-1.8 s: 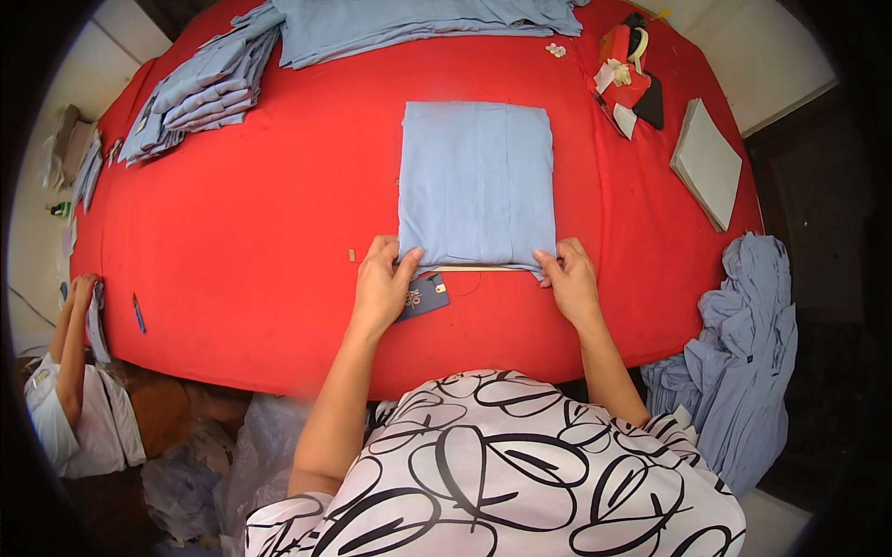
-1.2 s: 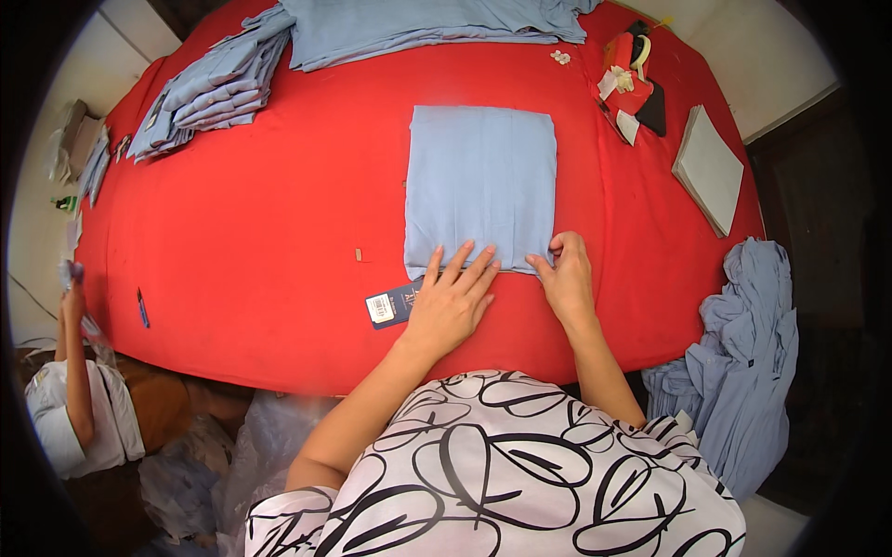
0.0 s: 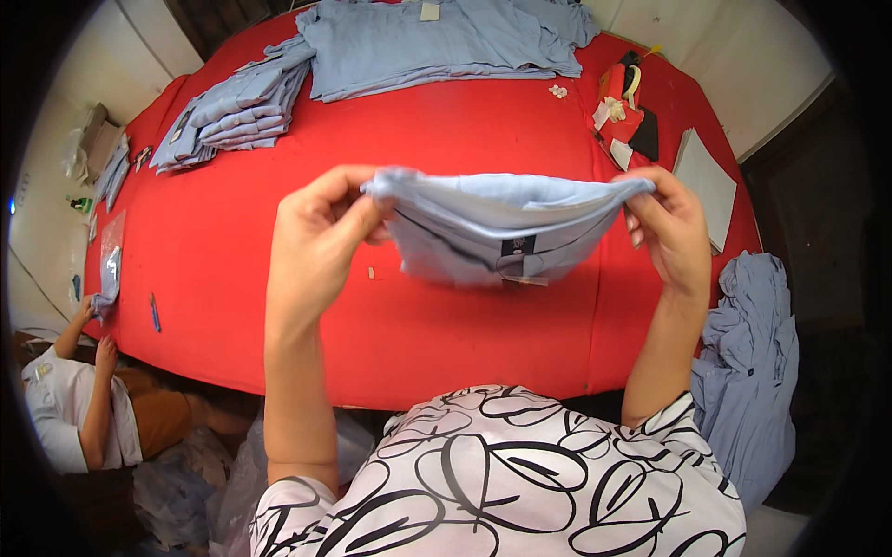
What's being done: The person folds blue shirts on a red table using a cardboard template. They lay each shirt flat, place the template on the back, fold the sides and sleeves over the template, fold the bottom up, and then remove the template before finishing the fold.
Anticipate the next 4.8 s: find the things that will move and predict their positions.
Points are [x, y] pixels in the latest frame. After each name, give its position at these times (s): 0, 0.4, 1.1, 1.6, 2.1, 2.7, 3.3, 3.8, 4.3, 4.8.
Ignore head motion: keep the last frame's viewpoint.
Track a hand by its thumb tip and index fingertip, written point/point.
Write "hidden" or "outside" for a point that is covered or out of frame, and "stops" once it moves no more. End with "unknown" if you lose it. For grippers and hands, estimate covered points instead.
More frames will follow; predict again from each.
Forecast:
folded blue shirt with hang tag: [505, 227] [468, 262] stops
thread snips: [602, 145] [602, 145] [602, 145] [602, 145] [597, 138] [493, 236] [446, 216] [443, 218] [440, 216] [506, 209]
left hand: [388, 200]/[398, 181] [409, 184]/[409, 174] [425, 236]/[420, 214] [435, 228]/[436, 206] [452, 267]/[451, 241] [475, 292]/[456, 246] [477, 292]/[446, 243] unknown
right hand: [624, 195]/[609, 186] [523, 182]/[520, 176] [495, 224]/[507, 206] [530, 192]/[539, 183] [598, 141]/[607, 139] [492, 258]/[507, 233] [463, 229]/[456, 214] [464, 228]/[456, 217] [461, 225]/[452, 219] [512, 224]/[509, 211]

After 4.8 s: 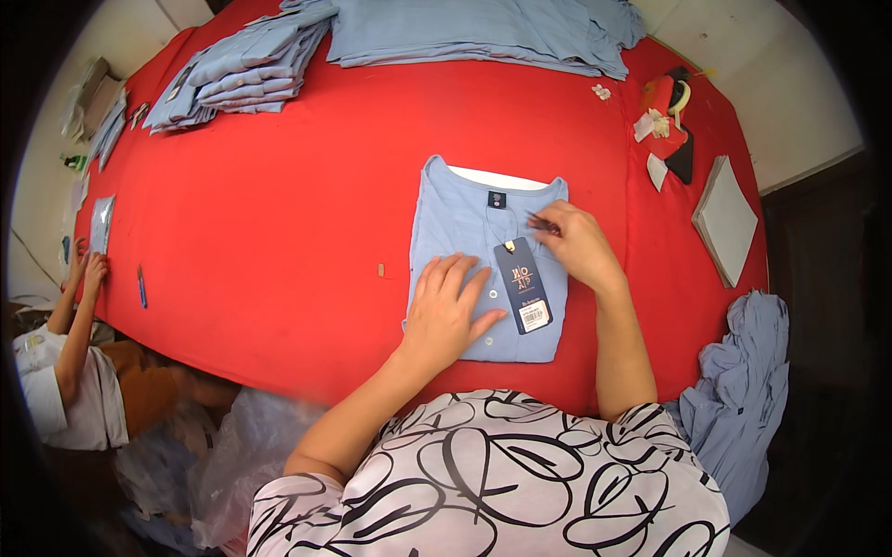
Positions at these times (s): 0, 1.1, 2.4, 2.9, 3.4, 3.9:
thread snips: [544, 224] [512, 220] [508, 212] [510, 211] [630, 179] [631, 189]
left hand: [497, 315]/[481, 263] [498, 324]/[482, 267] [472, 243]/[483, 223] [493, 296]/[491, 233] [485, 280]/[476, 234] [424, 222]/[422, 196]
right hand: [540, 234]/[538, 218] [505, 228]/[515, 219] [500, 223]/[511, 214] [503, 220]/[515, 205] [627, 188]/[639, 170] [553, 254]/[551, 218]

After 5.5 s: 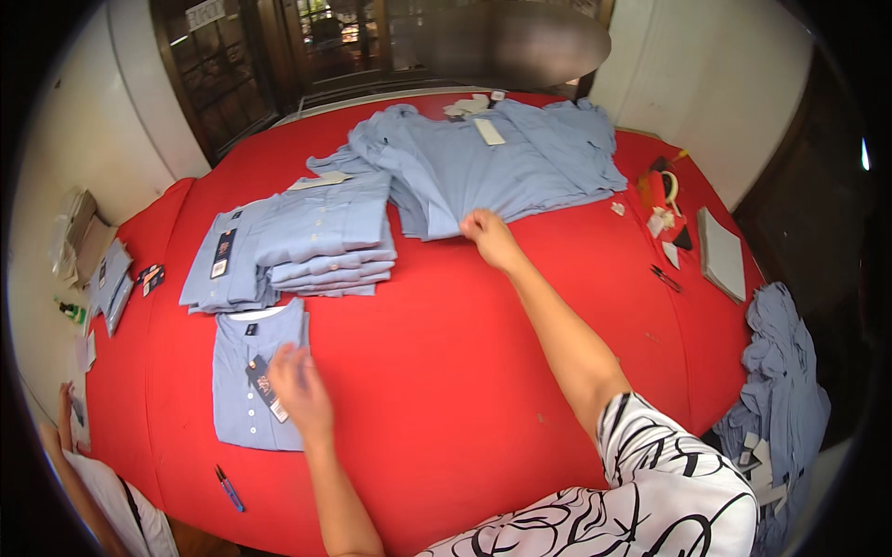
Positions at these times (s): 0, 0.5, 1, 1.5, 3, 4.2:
blue long-sleeved shirt: [481, 167] [551, 358] [551, 358] [570, 370] [537, 399] [527, 415]
left hand: [307, 361]/[303, 351] outside unknown

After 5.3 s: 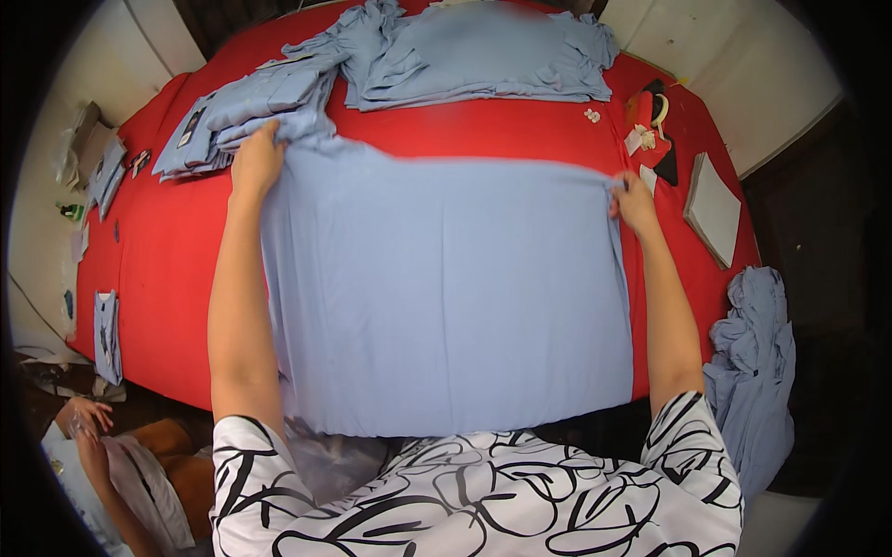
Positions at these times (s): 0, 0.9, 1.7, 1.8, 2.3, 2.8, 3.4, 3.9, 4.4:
blue long-sleeved shirt: [446, 292] [444, 281] [449, 288] [457, 287] [444, 271] [438, 285] [458, 285] [420, 291] [463, 279]
cardboard template sheet: [714, 209] [714, 209] [714, 209] [714, 209] [714, 209] [714, 209] [719, 207] [700, 192] [307, 357]
left hand: [286, 142]/[278, 122] [260, 246]/[253, 247] [315, 386]/[287, 352] [313, 393]/[289, 358] [232, 386]/[211, 363] [271, 377]/[256, 363] [252, 386]/[240, 380] [253, 392]/[242, 380] [266, 393]/[257, 386]
right hand: [611, 187]/[610, 179] [576, 191]/[588, 173] [619, 355]/[629, 351] [628, 355]/[636, 351] [634, 359]/[645, 343] [617, 286]/[630, 282] [693, 195]/[710, 201] [707, 192]/[703, 184] [392, 280]/[367, 266]

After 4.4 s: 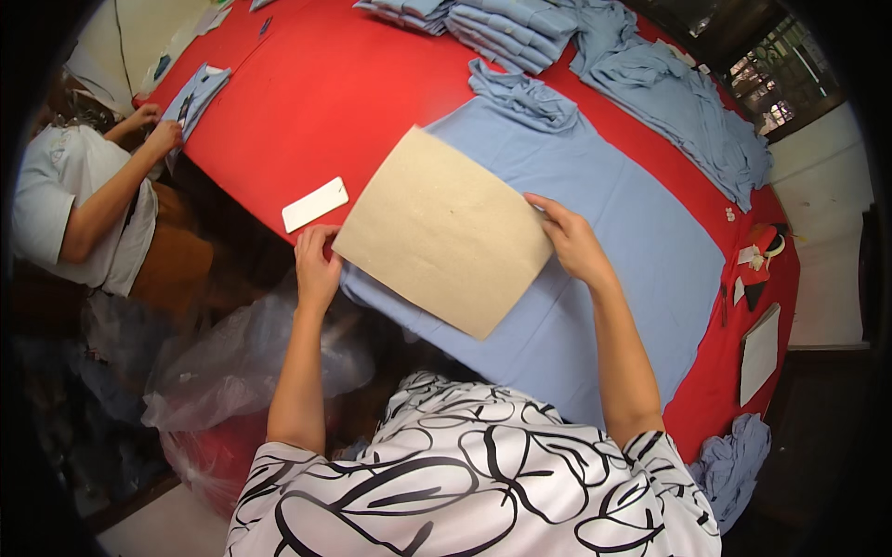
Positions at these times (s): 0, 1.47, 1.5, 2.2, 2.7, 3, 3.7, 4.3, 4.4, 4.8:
blue long-sleeved shirt: [571, 272] [571, 272] [571, 272] [518, 283] [528, 300] [528, 303] [528, 305] [530, 280] [528, 279] [537, 284]
cardboard template sheet: [443, 231] [436, 219] [435, 219] [419, 206] stops
left hand: [340, 243]/[337, 231] [449, 263]/[434, 214] [449, 264]/[434, 215] [433, 255]/[432, 216] [401, 236]/[427, 210] [395, 241]/[420, 221] [403, 253]/[418, 215] [436, 186]/[449, 153] [433, 187]/[444, 154] [434, 191]/[438, 152]
right hand: [549, 221]/[534, 197] [524, 204]/[521, 180] [527, 194]/[525, 169] [452, 176]/[454, 152] [651, 258]/[647, 229] [689, 357]/[696, 347] [707, 333]/[703, 341] [715, 289]/[727, 295] [703, 305]/[720, 303] [675, 390]/[686, 384]

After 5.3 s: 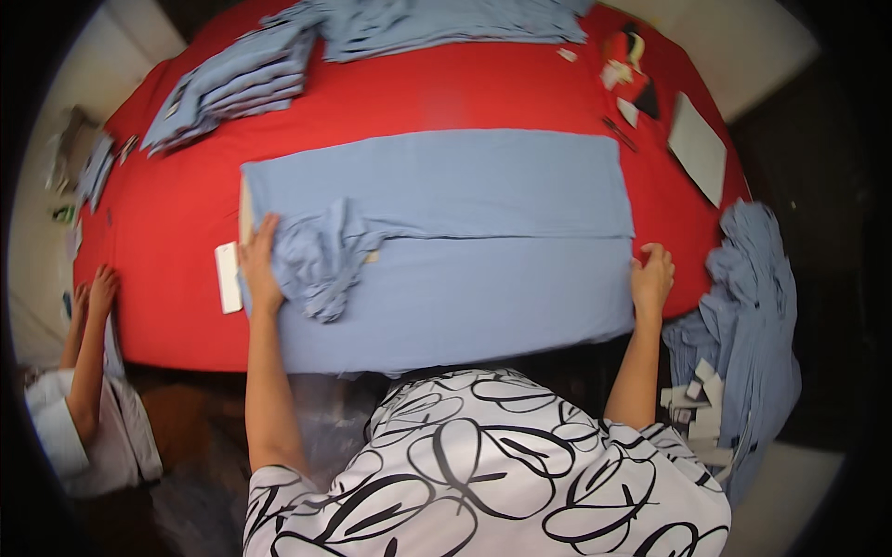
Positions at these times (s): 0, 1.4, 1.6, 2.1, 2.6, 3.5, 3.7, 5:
blue long-sleeved shirt: [443, 248] [442, 241] [434, 239] [418, 232] [438, 204] [437, 212] [434, 217] [434, 209]
left hand: [294, 250]/[278, 215] [308, 261]/[288, 213] [302, 262]/[281, 228] [258, 198]/[286, 225] [281, 226]/[265, 210] [268, 211]/[263, 207] [267, 211]/[259, 208] [268, 218]/[277, 193]
right hand: [629, 258]/[640, 246] [487, 201]/[489, 173] [402, 304]/[387, 281] [316, 264]/[314, 262] [532, 341]/[537, 322] [613, 159]/[621, 160] [610, 211]/[625, 193] [428, 231]/[424, 203]

